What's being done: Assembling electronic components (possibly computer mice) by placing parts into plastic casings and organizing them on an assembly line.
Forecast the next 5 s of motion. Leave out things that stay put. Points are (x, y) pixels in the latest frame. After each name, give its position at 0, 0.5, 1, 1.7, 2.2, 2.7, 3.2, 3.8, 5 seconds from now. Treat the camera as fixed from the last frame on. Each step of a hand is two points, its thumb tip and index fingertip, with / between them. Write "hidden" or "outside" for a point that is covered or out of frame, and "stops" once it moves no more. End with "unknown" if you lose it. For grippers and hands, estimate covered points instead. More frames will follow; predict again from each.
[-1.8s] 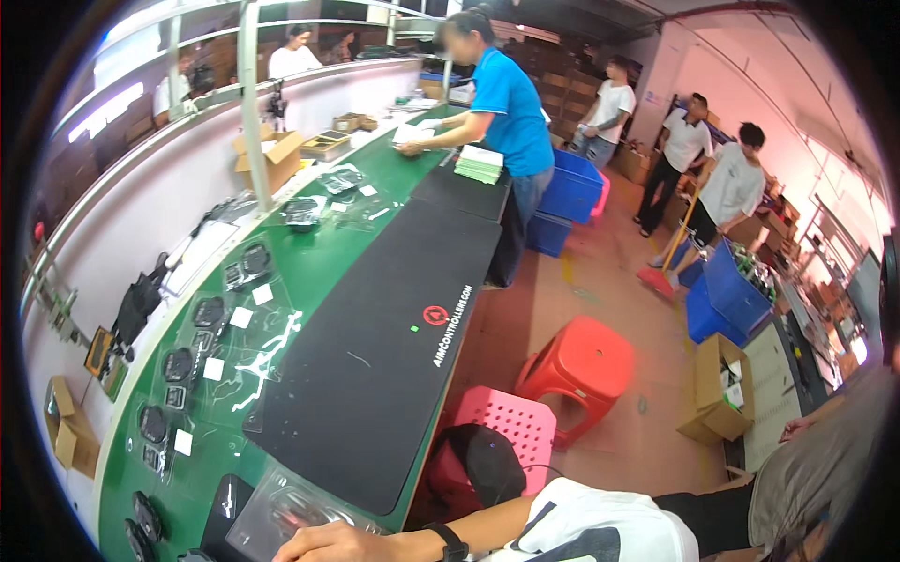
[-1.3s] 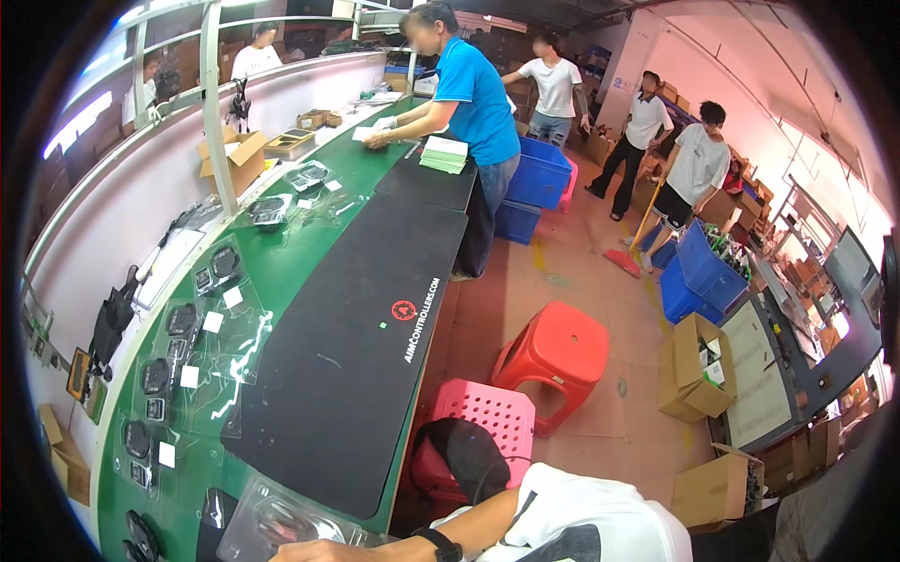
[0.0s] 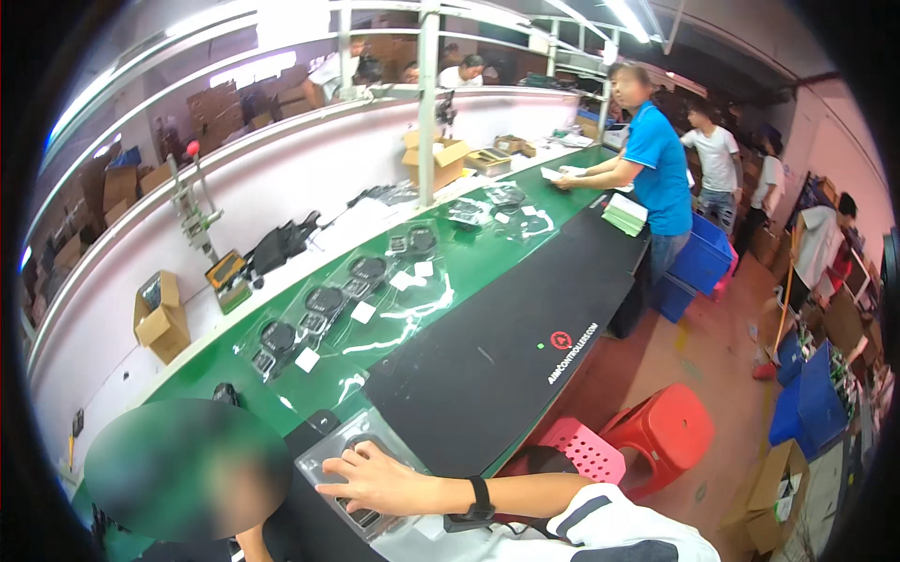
clear plastic blister tray: (377, 499) (377, 499) (377, 499) (405, 503) (369, 476) (381, 498) (371, 506) (374, 525) (363, 514)
black computer mouse: (297, 483) (317, 504) (336, 523) (416, 465) (399, 450) (372, 459) (361, 474) (369, 494) (370, 489)
small black receiver dock: (354, 506) (371, 505) (389, 505) (384, 511) (376, 507) (370, 505) (359, 505) (360, 516) (347, 515)
left hand: (267, 487)/(236, 444) (257, 466)/(258, 469) (387, 517)/(314, 479) (381, 503)/(333, 481) (339, 494)/(315, 473) (336, 497)/(320, 485) (339, 493)/(330, 481) (343, 505)/(332, 490) (305, 218)/(298, 166)
right hand: (348, 506)/(318, 485) (390, 150)/(382, 130) (426, 157)/(413, 140) (438, 459)/(425, 430) (399, 465)/(402, 432) (385, 466)/(397, 441) (397, 461)/(386, 443) (357, 469)/(335, 436) (324, 462)/(335, 445)

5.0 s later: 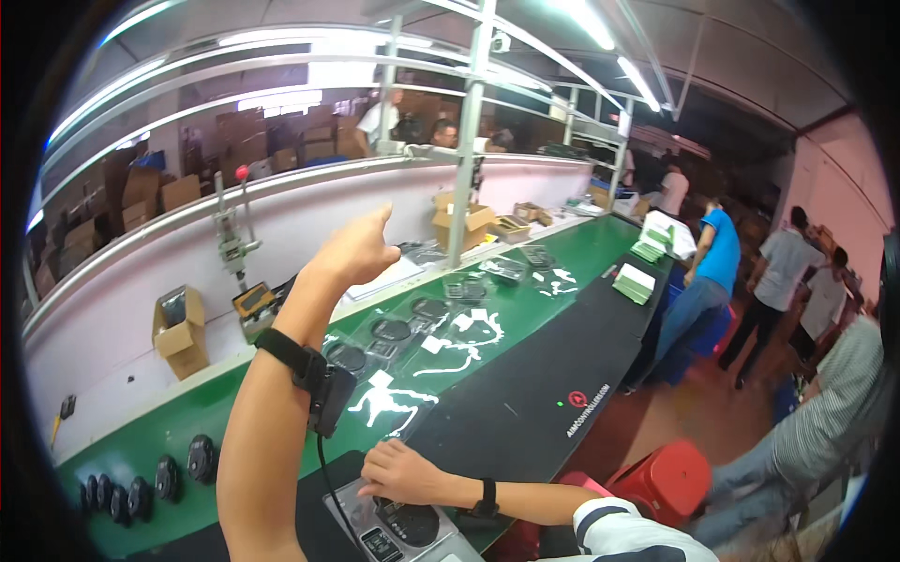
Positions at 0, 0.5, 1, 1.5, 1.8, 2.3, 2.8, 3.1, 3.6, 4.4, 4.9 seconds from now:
clear plastic blister tray: (408, 541) (406, 500) (360, 413) (348, 376) stops
black computer mouse: (411, 520) (411, 476) (371, 384) (326, 363) stops
small black receiver dock: (380, 544) (378, 501) (342, 402) (321, 389) stops
black computer mouse: (201, 458) (201, 458) (303, 410) (291, 430) (296, 510) (290, 507) (319, 446) (422, 495) (384, 502) (392, 496) (392, 496)
small black receiver dock: hidden hidden hidden hidden hidden hidden outside outside outside (383, 522) (380, 530)
left hand: (379, 263)/(376, 212) (304, 448)/(289, 422) (324, 430)/(302, 390) (315, 452)/(296, 423) (336, 533)/(306, 499) outside outside outside outside (347, 516)/(363, 489) (347, 530)/(366, 508)
right hand: (363, 492)/(378, 477) (365, 440)/(371, 429) (343, 349)/(359, 352) (304, 342)/(304, 330) (337, 483)/(308, 472) (317, 518)/(288, 490) (372, 443)/(351, 386) (445, 533)/(430, 485) (421, 523)/(403, 510) (403, 507)/(394, 497) (393, 545)/(376, 519)

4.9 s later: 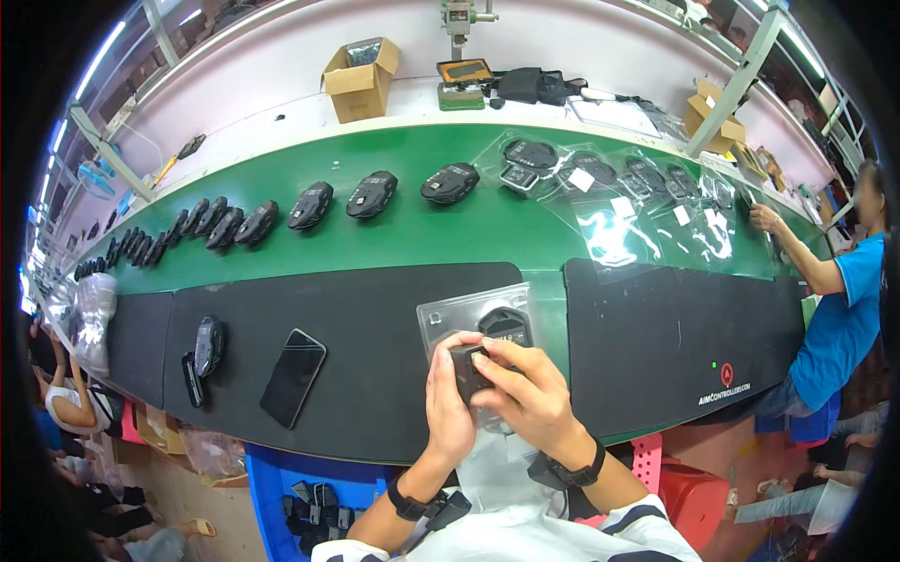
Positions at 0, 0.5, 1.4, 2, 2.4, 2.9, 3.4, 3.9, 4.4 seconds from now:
black computer mouse: (506, 337) (506, 337) (503, 371) (565, 192) (522, 155) (530, 150) stops
clear plastic blister tray: (488, 393) (488, 393) (479, 406) (560, 226) (506, 190) (514, 176) stops
small black receiver dock: (471, 371) (470, 381) (462, 387) (480, 229) (488, 160) (496, 151) stops
black computer mouse: (450, 183) (450, 183) (460, 183) (460, 346) (510, 347) (500, 348) stops
small black receiver dock: hidden hidden hidden hidden hidden hidden (325, 497) (328, 495) (386, 450)
left hand: (436, 352)/(473, 336) (408, 393)/(404, 374) (469, 203)/(444, 164) (510, 370)/(453, 305) (550, 389)/(518, 336) (429, 413)/(410, 386) (331, 505)/(312, 500) (341, 496)/(324, 488) (328, 453)/(361, 415)
right hand: (474, 397)/(480, 360) (462, 402)/(457, 342) (449, 342)/(476, 322) (520, 140)/(545, 144) (501, 117)/(507, 110) (536, 389)/(519, 357) (530, 386)/(519, 375) (553, 378)/(551, 359) (531, 397)/(531, 372)

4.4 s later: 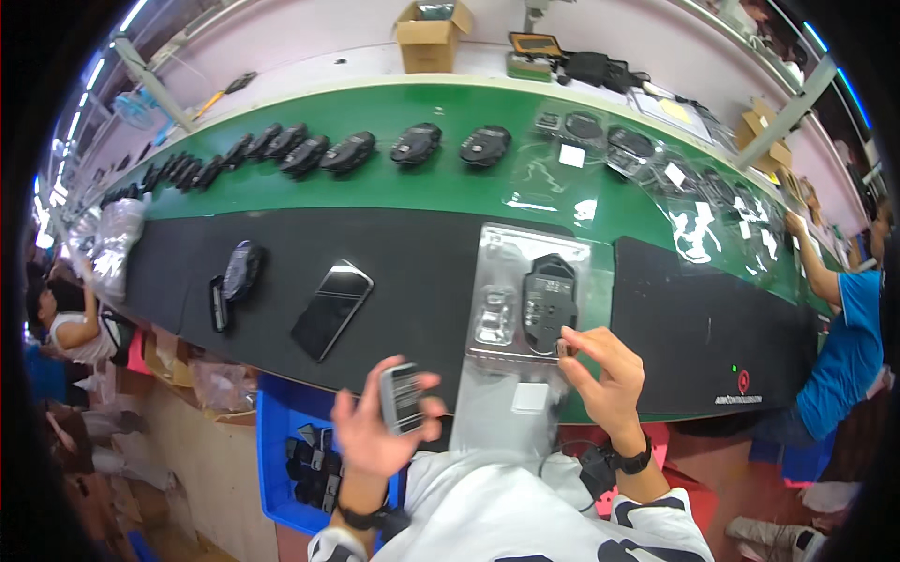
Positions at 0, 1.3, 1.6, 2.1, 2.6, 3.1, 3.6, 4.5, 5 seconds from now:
black computer mouse: (548, 303) (548, 303) (548, 303) (548, 303) (515, 314) (554, 234) (553, 143) stops
clear plastic blister tray: (517, 344) (517, 344) (517, 344) (517, 344) (493, 356) (530, 280) (526, 174) stops
small black receiver dock: (401, 398) (472, 342) (465, 349) (470, 313) (467, 326) (496, 214) (515, 138) stops
black computer mouse: (485, 145) (485, 145) (485, 145) (485, 145) (501, 149) (466, 268) (521, 307) (521, 308) (516, 302)
left hand: (343, 391)/(383, 355) (456, 339)/(485, 323) (457, 346)/(484, 334) (407, 207)/(406, 233) (510, 173)/(475, 130) (496, 322)/(435, 230) (544, 356)/(515, 296) (379, 471)/(360, 457) (395, 461)/(380, 439)
right hand: (558, 358)/(563, 331) (486, 342)/(499, 321) (460, 400)/(479, 329) (461, 301)/(464, 262) (480, 279)/(506, 245) (516, 164)/(537, 162) (527, 107)/(529, 94) (544, 320)/(553, 312) (558, 302)/(558, 293)

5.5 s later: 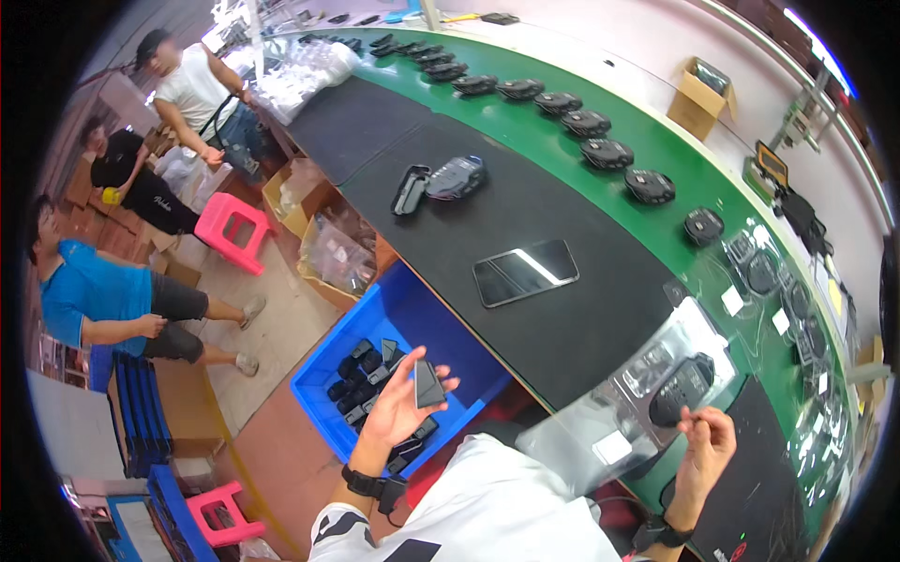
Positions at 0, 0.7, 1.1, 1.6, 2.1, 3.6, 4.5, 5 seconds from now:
black computer mouse: (682, 391) (682, 391) (682, 391) (682, 391) (666, 389) hidden (750, 251) (750, 251)
clear plastic blister tray: (630, 407) (630, 407) (630, 407) (630, 407) (622, 401) hidden (725, 267) (725, 267)
small black receiver dock: (427, 384) (636, 390) (640, 416) (660, 376) (627, 368) hidden (729, 230) (729, 230)
black computer mouse: (703, 226) (703, 226) (703, 226) (703, 226) (713, 234) (691, 375) (693, 384) (695, 388)
left hand: (417, 378)/(433, 349) (626, 409)/(638, 330) (635, 416)/(627, 410) (623, 357)/(646, 319) (712, 263)/(704, 216) (662, 435)/(690, 367) (419, 374)/(415, 368) (411, 371)/(401, 365)
right hand: (696, 420)/(700, 412) (667, 419)/(681, 397) (638, 414)/(666, 402) (652, 377)/(677, 352) (663, 357)/(705, 345) (753, 292)/(747, 274) (699, 400)/(710, 397) (715, 417)/(723, 406)

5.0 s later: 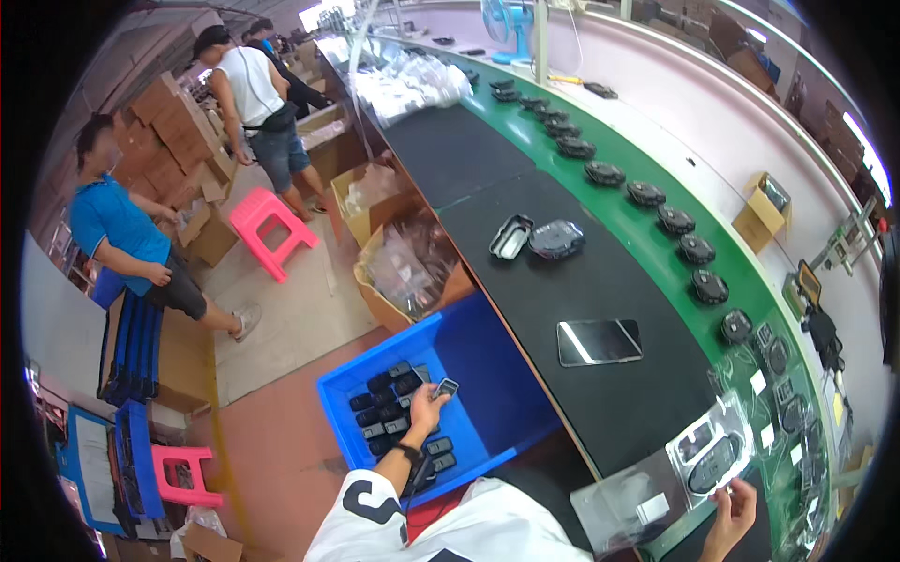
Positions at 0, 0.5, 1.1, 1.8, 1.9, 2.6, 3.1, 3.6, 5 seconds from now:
black computer mouse: (714, 464) (714, 464) (714, 464) (698, 447) (691, 454) (757, 396) (766, 328) stops
clear plastic blister tray: (668, 478) (668, 478) (668, 478) (657, 460) (653, 464) (723, 412) (738, 347) (760, 351) (760, 351)
small black receiver dock: (444, 389) (594, 392) (665, 437) (677, 428) (675, 431) (725, 357) (744, 318) (753, 318) (753, 318)
black computer mouse: (735, 327) (735, 327) (735, 327) (735, 325) (740, 328) (707, 468) (712, 437) (712, 437) (720, 438)
left hand: (444, 394)/(436, 385) (581, 383)/(612, 357) (667, 430)/(680, 412) (730, 340)/(713, 305) (739, 346)/(720, 315) (670, 503)/(698, 444) (697, 474)/(709, 426) (640, 302)/(638, 268) (438, 352)/(453, 360)
right hand: (722, 487)/(732, 478) (666, 470)/(678, 445) (656, 464)/(700, 440) (687, 414)/(737, 384) (705, 420)/(740, 407) (771, 357)/(779, 359) (783, 290)/(788, 290) (681, 470)/(703, 429) (734, 462)/(734, 451)

